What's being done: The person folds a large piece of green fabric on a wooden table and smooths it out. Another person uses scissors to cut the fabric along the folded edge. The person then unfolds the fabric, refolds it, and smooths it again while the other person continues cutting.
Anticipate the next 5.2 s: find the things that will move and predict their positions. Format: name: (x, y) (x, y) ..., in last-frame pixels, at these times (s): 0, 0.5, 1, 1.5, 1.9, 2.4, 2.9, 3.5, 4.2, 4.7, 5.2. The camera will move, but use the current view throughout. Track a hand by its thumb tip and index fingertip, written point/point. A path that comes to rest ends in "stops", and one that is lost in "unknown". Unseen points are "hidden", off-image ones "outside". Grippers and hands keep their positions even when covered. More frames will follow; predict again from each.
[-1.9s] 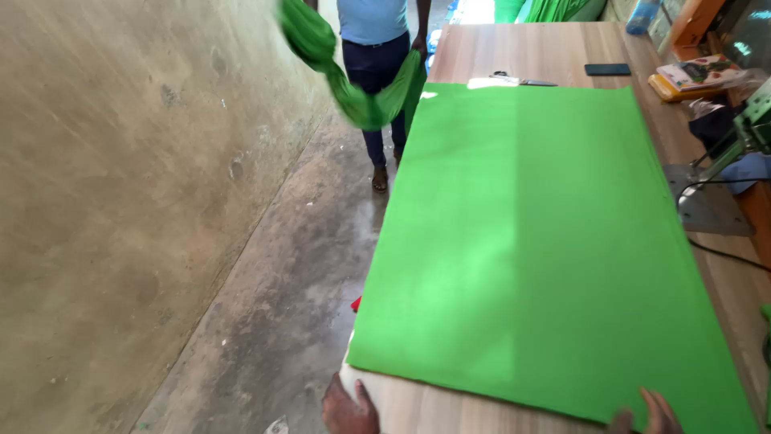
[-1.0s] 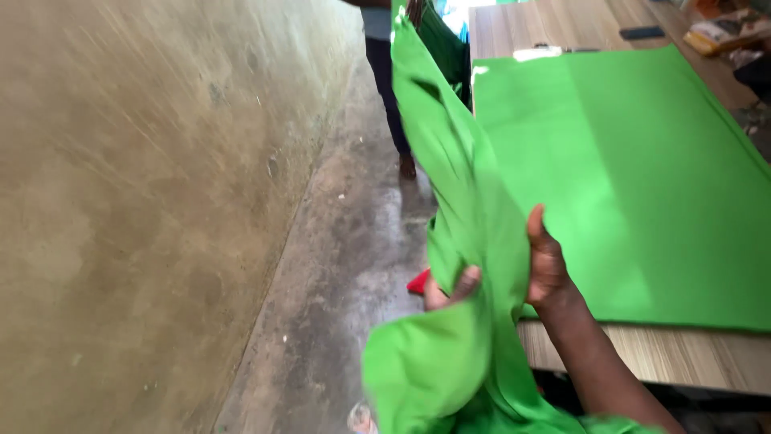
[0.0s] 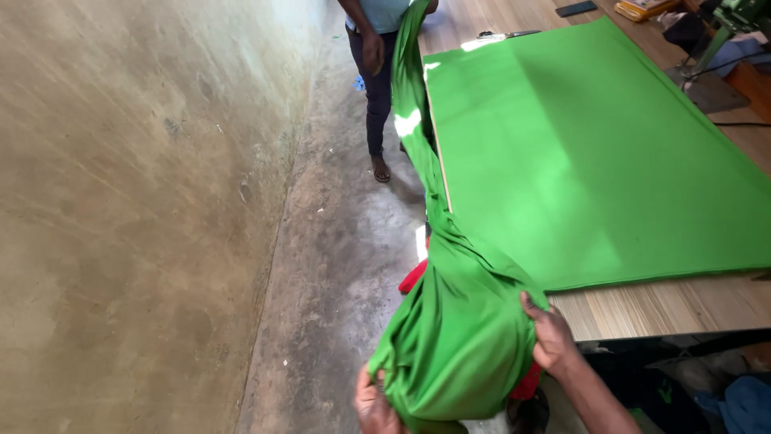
large green fabric sheet: (455, 277) (445, 294) (434, 285) (442, 286) (441, 283) (446, 285) (438, 285) (439, 292) (434, 301) (426, 299) (429, 305)
left hand: (382, 374)/(379, 360) (351, 362)/(361, 349) (335, 362)/(339, 345) (356, 353)/(363, 337) (362, 355)/(355, 342) (364, 352)/(367, 338) (351, 363)/(350, 348) (342, 378)/(337, 365) (329, 382)/(331, 366) (323, 385)/(321, 371) (322, 395)/(325, 380)
right hand: (521, 294)/(515, 295) (479, 368)/(464, 364) (471, 366)/(465, 361) (474, 363)/(469, 362) (478, 364)/(470, 361) (479, 367)/(470, 363) (478, 371)/(470, 369) (472, 383)/(462, 379) (461, 393)/(455, 391) (456, 392)/(452, 389) (454, 397)/(449, 394)

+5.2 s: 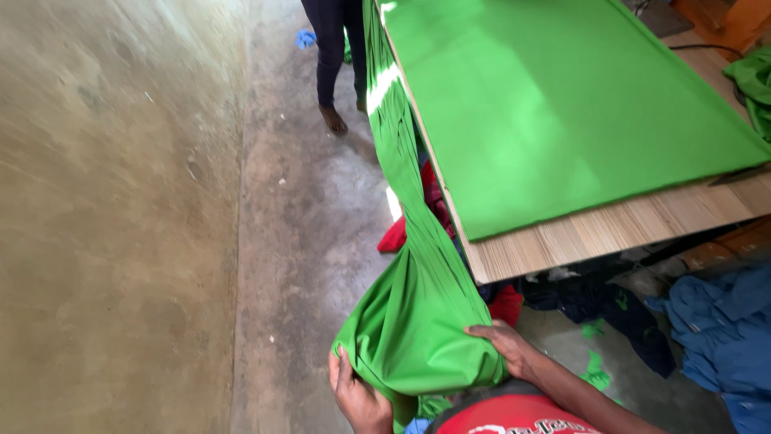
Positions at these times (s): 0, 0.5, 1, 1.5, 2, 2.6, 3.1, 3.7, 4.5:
large green fabric sheet: (424, 253) (437, 251) (357, 279) (365, 301) (387, 291) (460, 242) (444, 224) (462, 213) (475, 182)
left hand: (341, 353)/(339, 339) (348, 378)/(343, 367) outside outside (330, 398)/(290, 419) (461, 359)/(470, 345) (480, 268)/(468, 240) (498, 299)/(494, 297) (490, 316)/(487, 309)
right hand: (466, 332)/(459, 332) (477, 339)/(467, 336) (490, 330)/(484, 327) (521, 347)/(516, 342) (494, 371)/(479, 356) (529, 346)/(517, 330) (532, 375)/(526, 379) (539, 370)/(528, 374) (541, 372)/(520, 371)

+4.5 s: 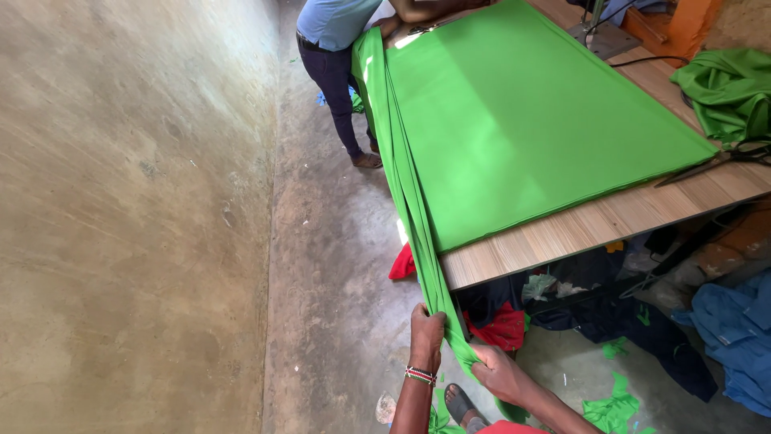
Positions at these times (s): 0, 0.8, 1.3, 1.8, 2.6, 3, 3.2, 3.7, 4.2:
large green fabric sheet: (412, 205) (407, 207) (389, 198) (381, 186) (404, 161) (405, 151) (405, 141) (402, 151) (401, 148)
left hand: (440, 320)/(436, 314) (431, 330)/(433, 320) (433, 321)/(431, 312) (440, 301)/(437, 290) (472, 255)/(466, 251) (473, 252)/(464, 250) (478, 253)/(475, 252) (475, 257)/(468, 257) (477, 261)/(477, 261)
right hand: (475, 364)/(457, 365) (462, 359)/(436, 340) (456, 321)/(456, 317) (465, 300)/(458, 297) (491, 247)/(496, 251) (489, 245)/(498, 248) (490, 243)/(492, 242) (490, 238)/(497, 243) (493, 240)/(490, 238)

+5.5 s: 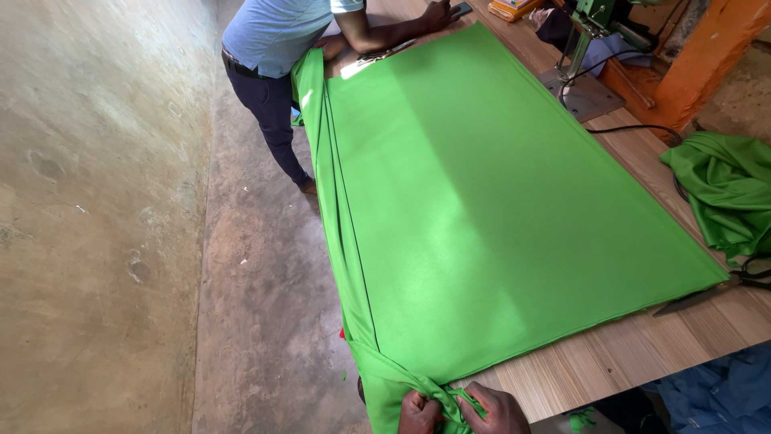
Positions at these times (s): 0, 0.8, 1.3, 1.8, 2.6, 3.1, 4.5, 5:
large green fabric sheet: (339, 247) (338, 243) (337, 245) (344, 227) (344, 240) (329, 255) outside (220, 424)
left hand: (439, 404)/(441, 406) (439, 401)/(441, 406) (436, 402)/(430, 411) (425, 404)/(421, 418) (429, 397)/(427, 409) outside outside outside
right hand: (458, 398)/(473, 406) (457, 399)/(458, 395) (457, 399)/(468, 404) (453, 399)/(461, 399) (456, 400)/(470, 407) (468, 402)/(482, 411) outside outside

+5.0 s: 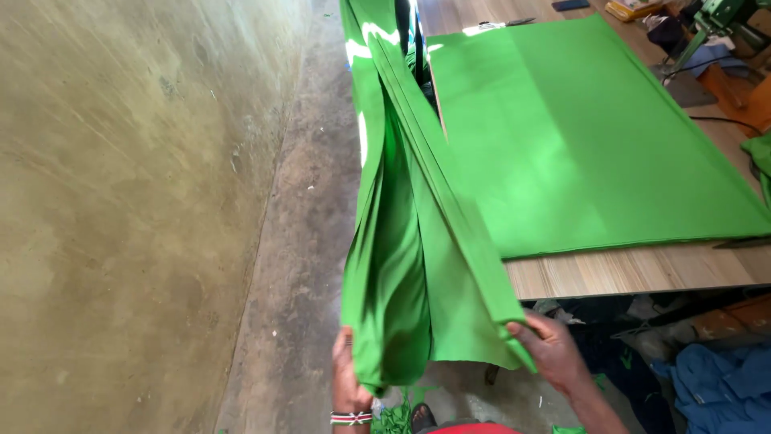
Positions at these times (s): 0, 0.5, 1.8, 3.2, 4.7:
large green fabric sheet: (410, 205) (433, 220) (428, 217) (406, 257) (403, 253)
left hand: (348, 328)/(364, 321) (275, 362)/(277, 343) (410, 336)/(411, 350) (432, 329)/(433, 323) (417, 342)/(423, 350)
right hand: (511, 328)/(501, 319) (645, 310)/(645, 302) (503, 349)/(504, 354) (449, 340)/(442, 331) (434, 373)/(439, 378)

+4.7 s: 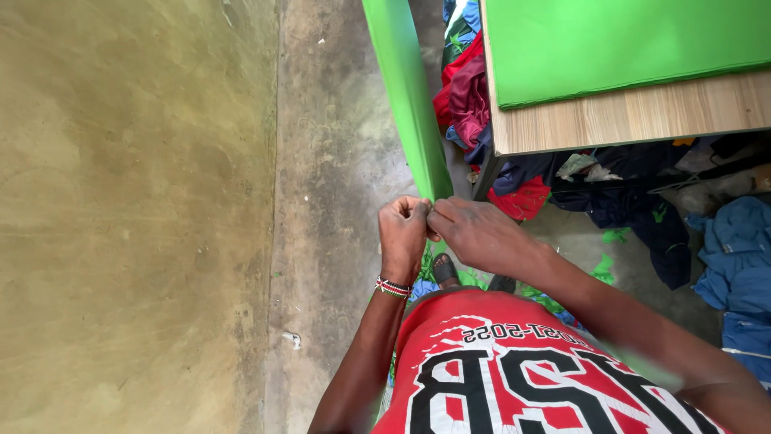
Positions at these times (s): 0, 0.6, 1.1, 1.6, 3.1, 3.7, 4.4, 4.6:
large green fabric sheet: (407, 102) (400, 72) (158, 32) (251, 17) outside outside outside outside
left hand: (425, 201)/(431, 208) (372, 132)/(377, 149) unknown
right hand: (439, 229)/(444, 233) (447, 183)/(445, 184) (424, 210)/(421, 210) (524, 172)/(524, 172) outside outside outside outside

